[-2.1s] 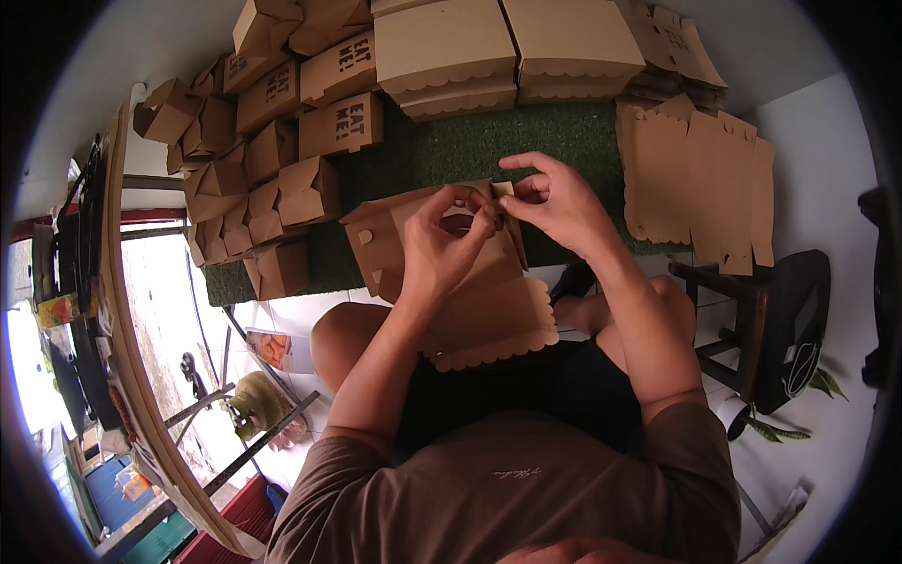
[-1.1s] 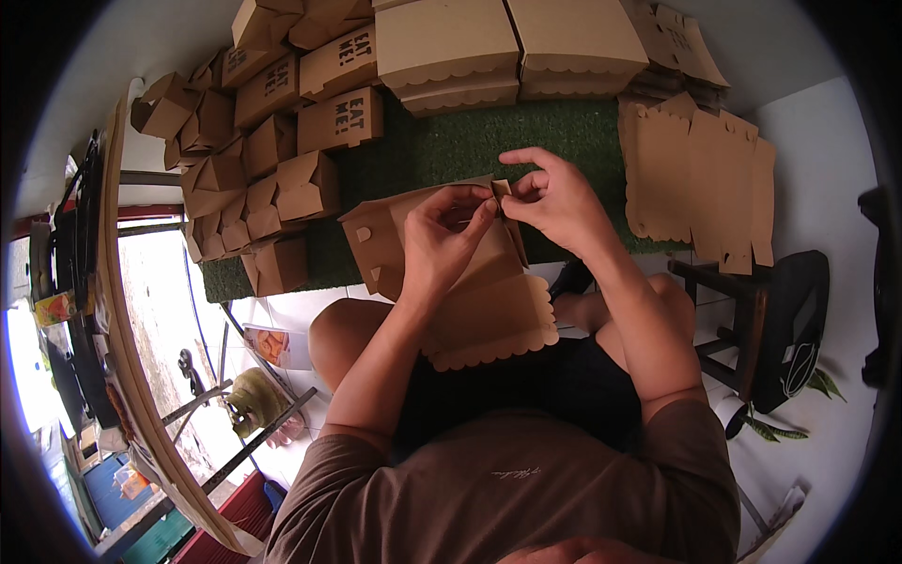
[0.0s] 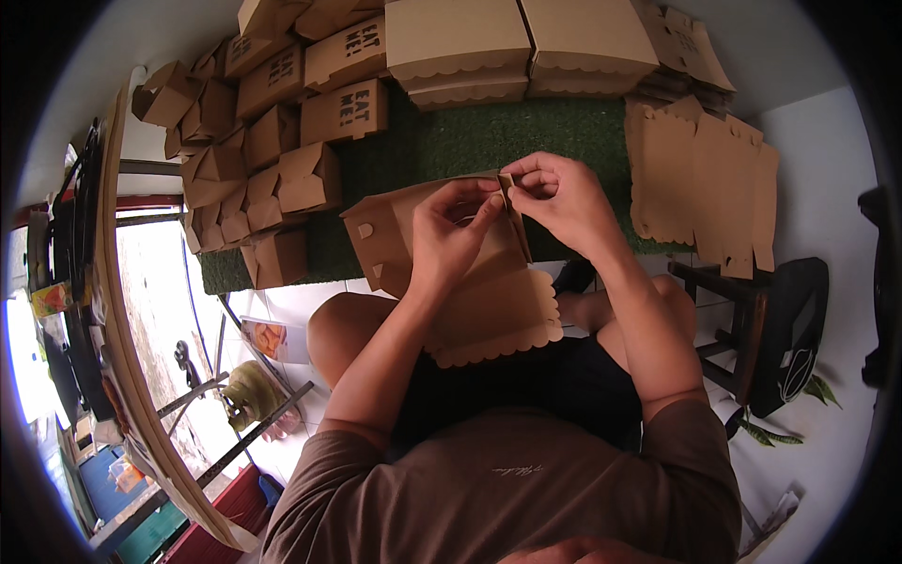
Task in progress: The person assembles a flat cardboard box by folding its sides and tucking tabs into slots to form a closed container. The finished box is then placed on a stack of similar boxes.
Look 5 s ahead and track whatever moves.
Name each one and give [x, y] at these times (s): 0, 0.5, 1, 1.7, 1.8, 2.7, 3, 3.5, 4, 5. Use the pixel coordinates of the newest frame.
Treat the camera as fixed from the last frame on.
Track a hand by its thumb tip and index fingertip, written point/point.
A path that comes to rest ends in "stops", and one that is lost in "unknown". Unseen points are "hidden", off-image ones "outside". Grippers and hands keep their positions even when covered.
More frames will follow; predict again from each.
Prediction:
brown cardboard box with scalloped lid: [462, 268] [462, 269] [461, 268] [460, 269] [460, 269] [452, 268] [455, 264] [468, 254] [469, 255] [509, 231]
left hand: [497, 199]/[493, 188] [503, 206]/[497, 187] [501, 204]/[493, 188] [494, 195]/[489, 186] [494, 194]/[489, 186] [506, 196]/[481, 190] [502, 175]/[486, 163] [486, 168]/[476, 161] [539, 227]/[511, 208] [436, 167]/[398, 153]
right hand: [509, 193]/[507, 170] [509, 197]/[507, 178] [509, 192]/[500, 181] [508, 191]/[495, 173] [513, 190]/[495, 174] [525, 182]/[508, 170] [518, 181]/[509, 165] [525, 178]/[523, 148] [525, 181]/[524, 155] [572, 164]/[576, 129]

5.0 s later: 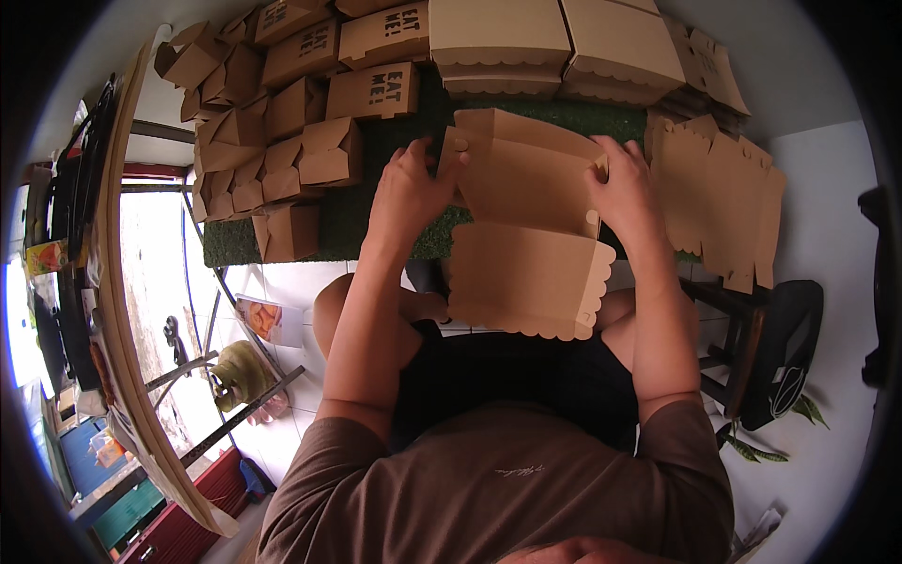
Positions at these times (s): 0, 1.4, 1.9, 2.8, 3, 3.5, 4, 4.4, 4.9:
brown cardboard box with scalloped lid: [527, 226] [544, 229] [549, 231] [548, 238] [547, 239] [548, 237] [547, 233] [553, 232] [568, 214]
left hand: [462, 155]/[424, 139] [473, 167]/[461, 147] [471, 161]/[454, 150] [480, 166]/[464, 148] [479, 179]/[461, 149] [504, 198]/[484, 159] [510, 179]/[483, 159] [498, 181]/[485, 157] [494, 170]/[461, 147]
right hand: [593, 166]/[599, 134] [515, 130]/[486, 111] [526, 118]/[509, 103] [532, 142]/[511, 146] [525, 144]/[503, 141] [516, 146]/[499, 130] [520, 187]/[534, 168] [507, 239]/[523, 210] [488, 229]/[509, 205]

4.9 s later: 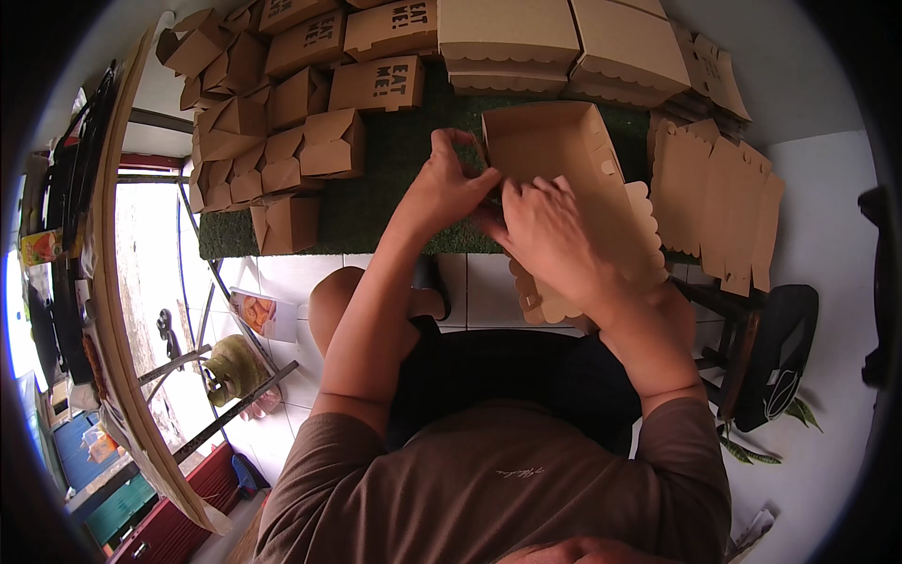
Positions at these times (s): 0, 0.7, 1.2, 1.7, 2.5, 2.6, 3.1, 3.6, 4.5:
brown cardboard box with scalloped lid: [571, 211] [515, 204] [502, 181] [501, 200] [490, 150] [498, 149] [494, 148] stops
left hand: [498, 166]/[464, 142] [460, 154]/[463, 120] [451, 147]/[444, 110] [431, 199]/[442, 158] [430, 175]/[410, 153] [442, 181]/[416, 161] [519, 157]/[484, 166] [559, 170]/[544, 171] [547, 175]/[537, 178]
right hand: [489, 225]/[511, 202] [499, 281]/[495, 275] [551, 244]/[531, 233] [567, 263]/[558, 256] [562, 176]/[549, 161] [570, 174]/[562, 159] [573, 175]/[580, 164] [567, 176]/[567, 158] [559, 171]/[565, 159]

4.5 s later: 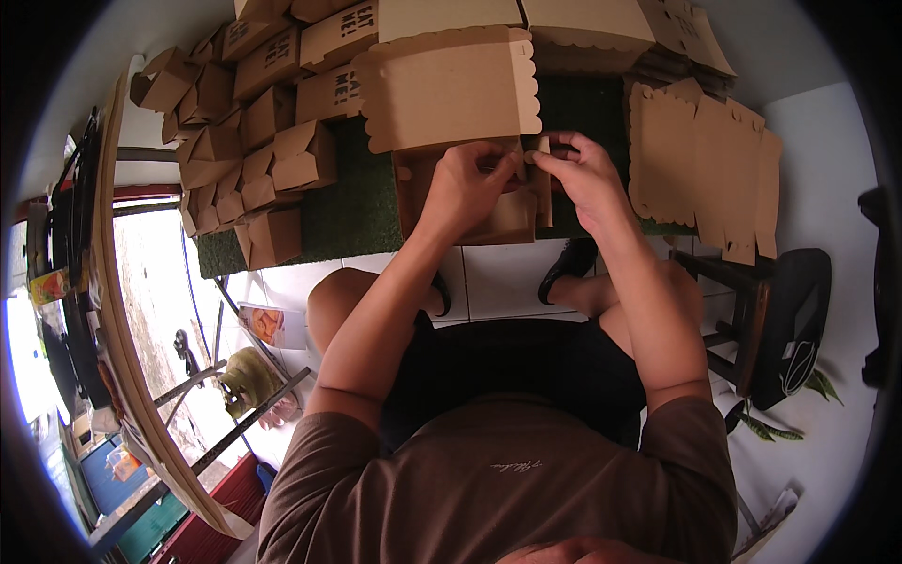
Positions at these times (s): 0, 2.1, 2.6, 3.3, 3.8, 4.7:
right hand: [531, 153]/[539, 139] [532, 152]/[533, 145] [528, 154]/[534, 138] [528, 153]/[529, 142] [526, 152]/[522, 143] [539, 153]/[518, 154]

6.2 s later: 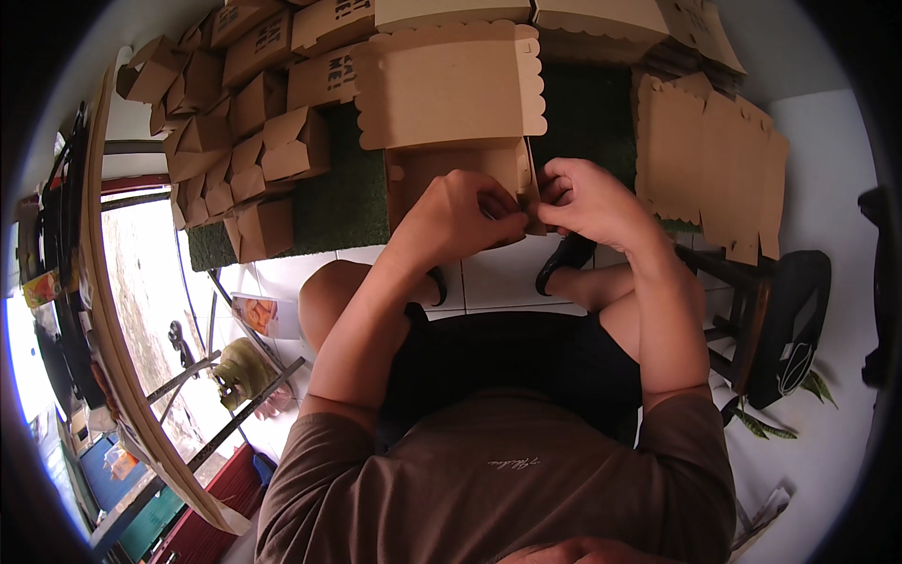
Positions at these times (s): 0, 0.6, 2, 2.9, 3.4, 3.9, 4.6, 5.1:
left hand: [515, 223]/[504, 214] [517, 220]/[504, 218] [517, 220]/[513, 191] [513, 219]/[508, 186] [520, 220]/[512, 185] [518, 219]/[506, 188] [518, 218]/[506, 181] [521, 215]/[508, 178]
right hand: [537, 210]/[536, 198] [543, 217]/[551, 167] [533, 211]/[551, 169] [532, 209]/[543, 173] [531, 209]/[533, 175] [532, 208]/[534, 184] [533, 199]/[530, 190] [535, 206]/[531, 195]

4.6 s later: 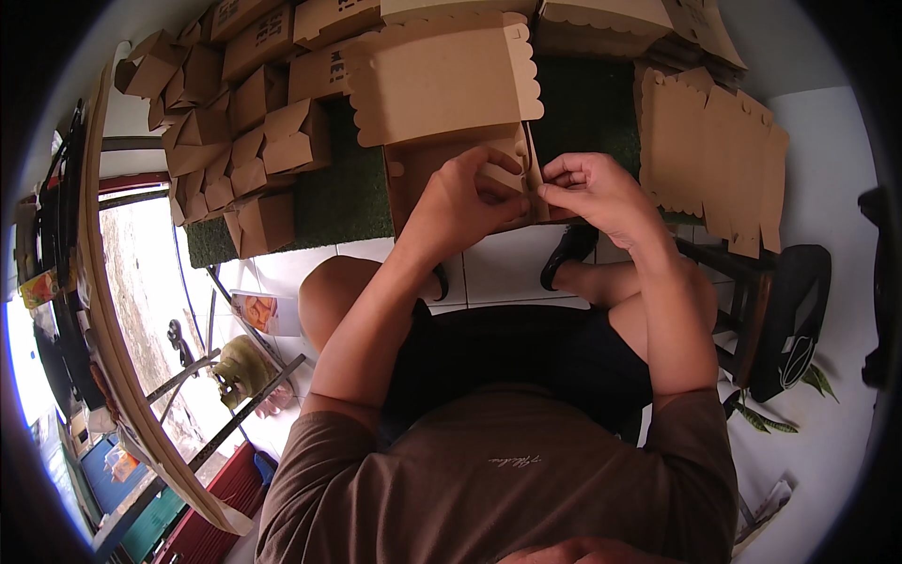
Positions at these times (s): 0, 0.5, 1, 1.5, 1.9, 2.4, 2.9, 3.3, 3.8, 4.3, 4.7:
brown cardboard box with scalloped lid: [452, 125] [449, 125] [445, 127] [445, 128] [445, 129] [446, 132] [448, 135] [451, 136] [497, 142] stops
left hand: [523, 210]/[510, 173] [526, 207]/[512, 170] [518, 207]/[509, 173] [516, 203]/[509, 178] [514, 199]/[506, 172] [534, 210]/[506, 181] [530, 207]/[517, 189] [535, 211]/[529, 179] [426, 97]/[396, 99] [428, 102]/[398, 84] [406, 83]/[401, 75]
right hand: [538, 191]/[534, 183] [539, 198]/[536, 187] [534, 198]/[527, 188] [525, 195]/[530, 181] [528, 194]/[531, 175] [528, 159]/[539, 181] [522, 157]/[531, 176] [529, 176]/[535, 151] [561, 164]/[565, 140] [566, 101]/[570, 108] [562, 105]/[569, 96]

